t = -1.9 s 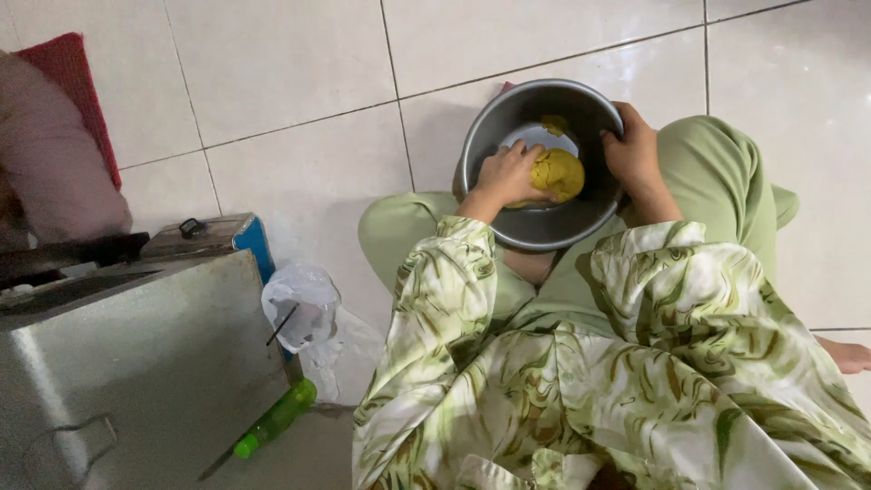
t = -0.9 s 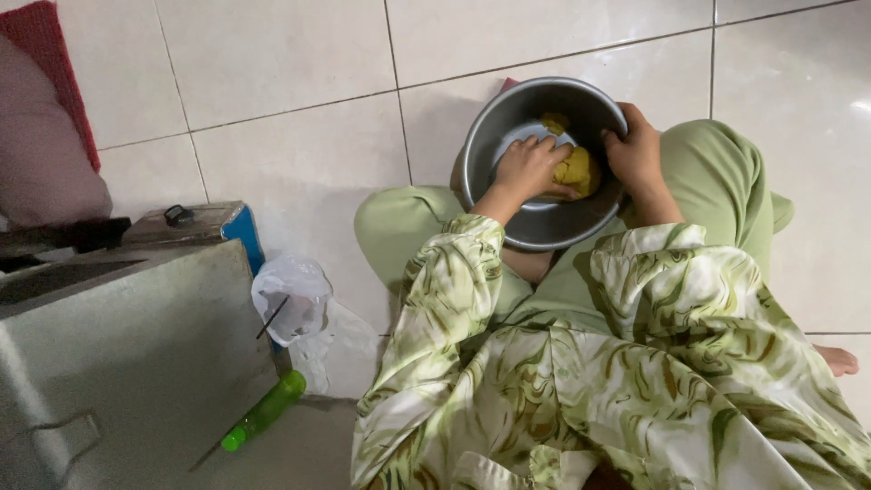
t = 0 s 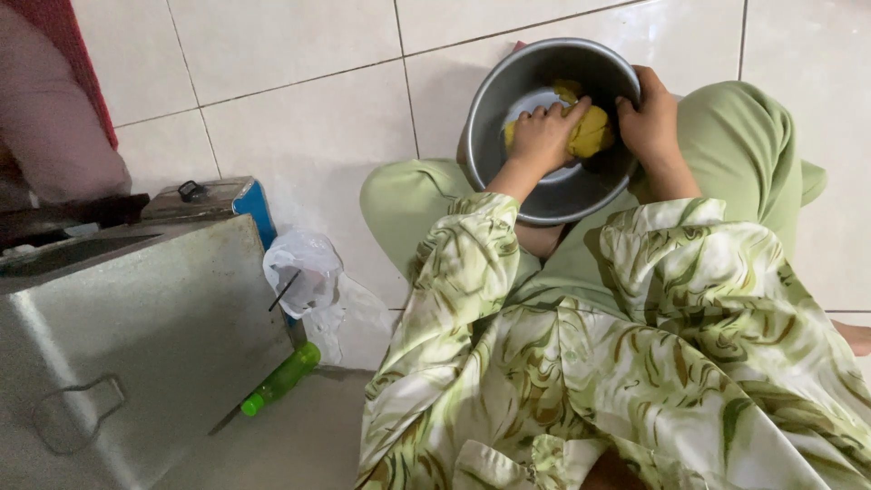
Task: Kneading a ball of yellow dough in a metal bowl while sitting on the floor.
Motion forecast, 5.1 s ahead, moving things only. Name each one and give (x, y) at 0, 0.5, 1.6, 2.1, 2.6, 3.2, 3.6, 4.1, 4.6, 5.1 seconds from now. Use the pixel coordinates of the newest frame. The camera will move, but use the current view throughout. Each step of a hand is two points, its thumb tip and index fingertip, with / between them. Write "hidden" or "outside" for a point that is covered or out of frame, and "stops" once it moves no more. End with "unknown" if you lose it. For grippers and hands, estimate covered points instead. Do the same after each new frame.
ball of yellow dough: (563, 131) (536, 138) (534, 136) (539, 133) (532, 140) (537, 155) (538, 128) (530, 139) (532, 136) (524, 142)
left hand: (568, 150)/(585, 97) (488, 112)/(486, 87) (489, 112)/(483, 92) (485, 118)/(480, 95) (488, 114)/(482, 90) (490, 110)/(486, 90) (487, 111)/(485, 92) (488, 109)/(485, 92) (484, 109)/(484, 92) (487, 103)/(489, 83)
right hand: (626, 105)/(628, 72) (552, 165)/(531, 115) (530, 160)/(514, 114) (530, 144)/(565, 85) (529, 168)/(534, 120) (521, 170)/(526, 141) (535, 131)/(550, 101) (526, 164)/(526, 119) (537, 162)/(534, 120) (508, 157)/(527, 106)

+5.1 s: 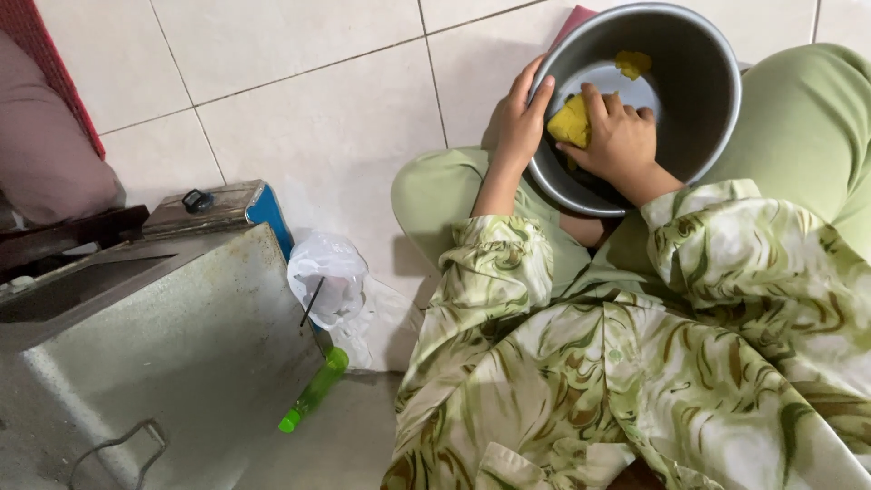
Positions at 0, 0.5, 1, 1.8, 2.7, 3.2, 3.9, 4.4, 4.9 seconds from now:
ball of yellow dough: (582, 124) (605, 115) (592, 132) (601, 112) (597, 147) stops
right hand: (564, 142)/(592, 83) (617, 146)/(630, 68) (569, 146)/(590, 121) (582, 142)/(606, 77) (648, 95)/(625, 70) (550, 122)/(564, 121) (617, 143)/(599, 139) (624, 150)/(619, 142) (624, 148)/(623, 140)

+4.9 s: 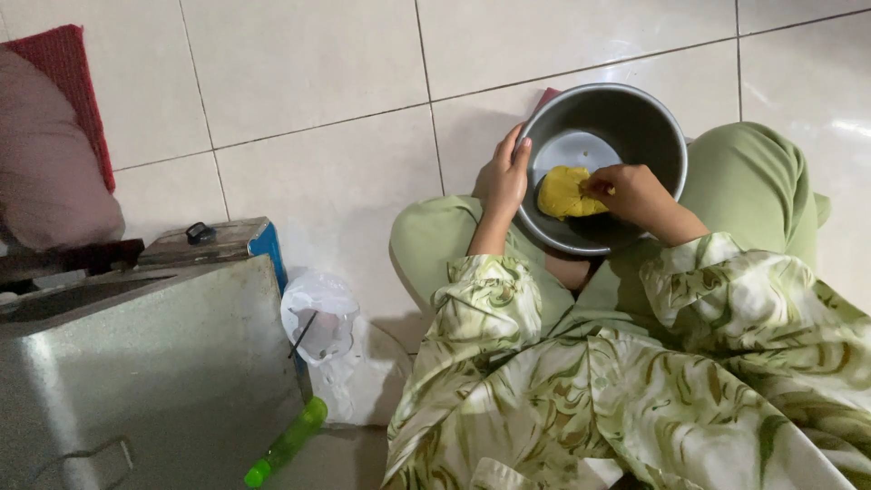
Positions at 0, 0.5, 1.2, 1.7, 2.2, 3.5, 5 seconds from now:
ball of yellow dough: (573, 192) (568, 188) (579, 167) (576, 155) (583, 153) (568, 176) (562, 143)
round metal bowl: (600, 169) (601, 167) (596, 170) (599, 168) (600, 162) (592, 164) (591, 149)
left hand: (527, 142)/(523, 126) (531, 138)/(526, 123) (523, 137)/(520, 125) (531, 136)/(527, 122) (535, 135)/(530, 119) (521, 167)/(517, 130) (516, 171)/(510, 128)
right hand: (595, 197)/(594, 191) (584, 190)/(581, 187) (574, 199)/(589, 126) (566, 178)/(573, 126) (578, 186)/(584, 125) (551, 192)/(536, 158) (551, 154)/(554, 118)

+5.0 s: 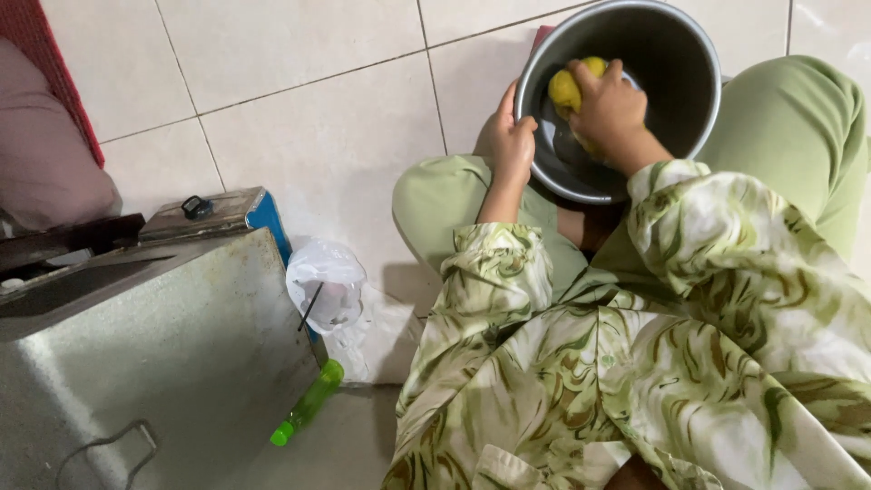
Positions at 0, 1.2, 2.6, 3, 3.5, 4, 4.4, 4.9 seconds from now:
ball of yellow dough: (581, 93) (588, 78) (583, 112) (586, 124) (582, 105) (613, 95) (590, 98) (586, 102)
right hand: (568, 106)/(573, 62) (592, 114)/(610, 73) (563, 136)/(545, 96) (592, 147)/(569, 113) (561, 120)/(548, 76) (625, 128)/(618, 52) (561, 122)/(578, 92) (586, 132)/(612, 68)

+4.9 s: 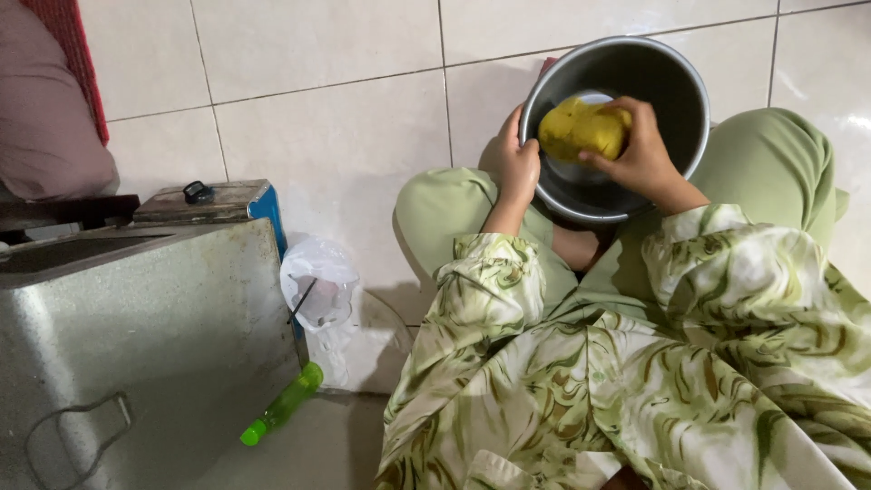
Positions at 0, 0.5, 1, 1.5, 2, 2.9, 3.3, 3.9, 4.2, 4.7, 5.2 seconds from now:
ball of yellow dough: (585, 131) (574, 132) (579, 107) (590, 156) (579, 132) (584, 133) (595, 136) (590, 121) (582, 120) (581, 128) (573, 126)
right hand: (583, 158)/(611, 103) (575, 161)/(602, 109) (563, 126)/(577, 75) (581, 163)/(550, 146) (567, 147)/(571, 99) (573, 133)/(583, 84) (588, 167)/(614, 98) (589, 154)/(626, 102) (588, 162)/(611, 84) (585, 118)/(595, 100) (595, 117)/(598, 101)

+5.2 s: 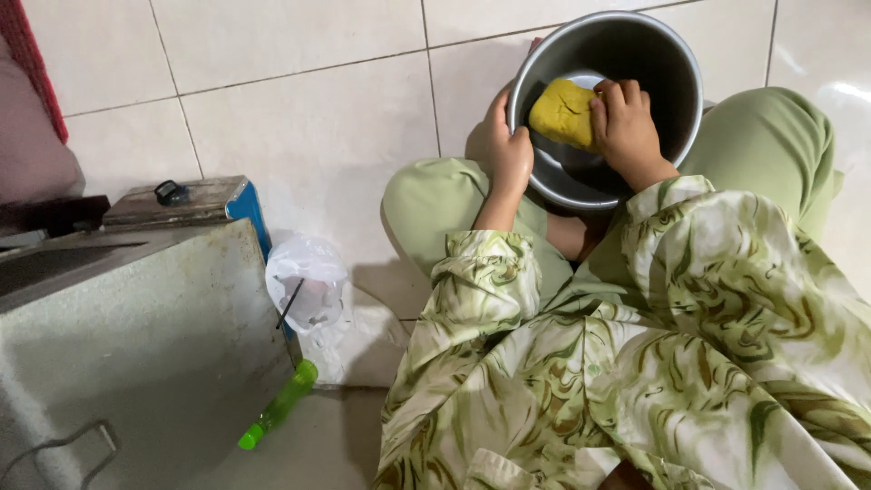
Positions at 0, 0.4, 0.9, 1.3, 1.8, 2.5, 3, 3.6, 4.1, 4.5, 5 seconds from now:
ball of yellow dough: (572, 114) (566, 115) (576, 141) (571, 112) (584, 126) (573, 115) (575, 152) (581, 150) (575, 115) (569, 130) (587, 101)
round metal bowl: (606, 110) (605, 111) (612, 109) (612, 109) (610, 123) stops
right hand: (595, 104)/(598, 87) (546, 136)/(571, 72) (573, 175)/(558, 113) (547, 133)/(554, 79) (567, 152)/(547, 129) (562, 144)/(550, 84) (566, 170)/(559, 122) (581, 181)/(571, 142) (572, 141)/(580, 86) (556, 153)/(569, 123) (596, 123)/(576, 90)

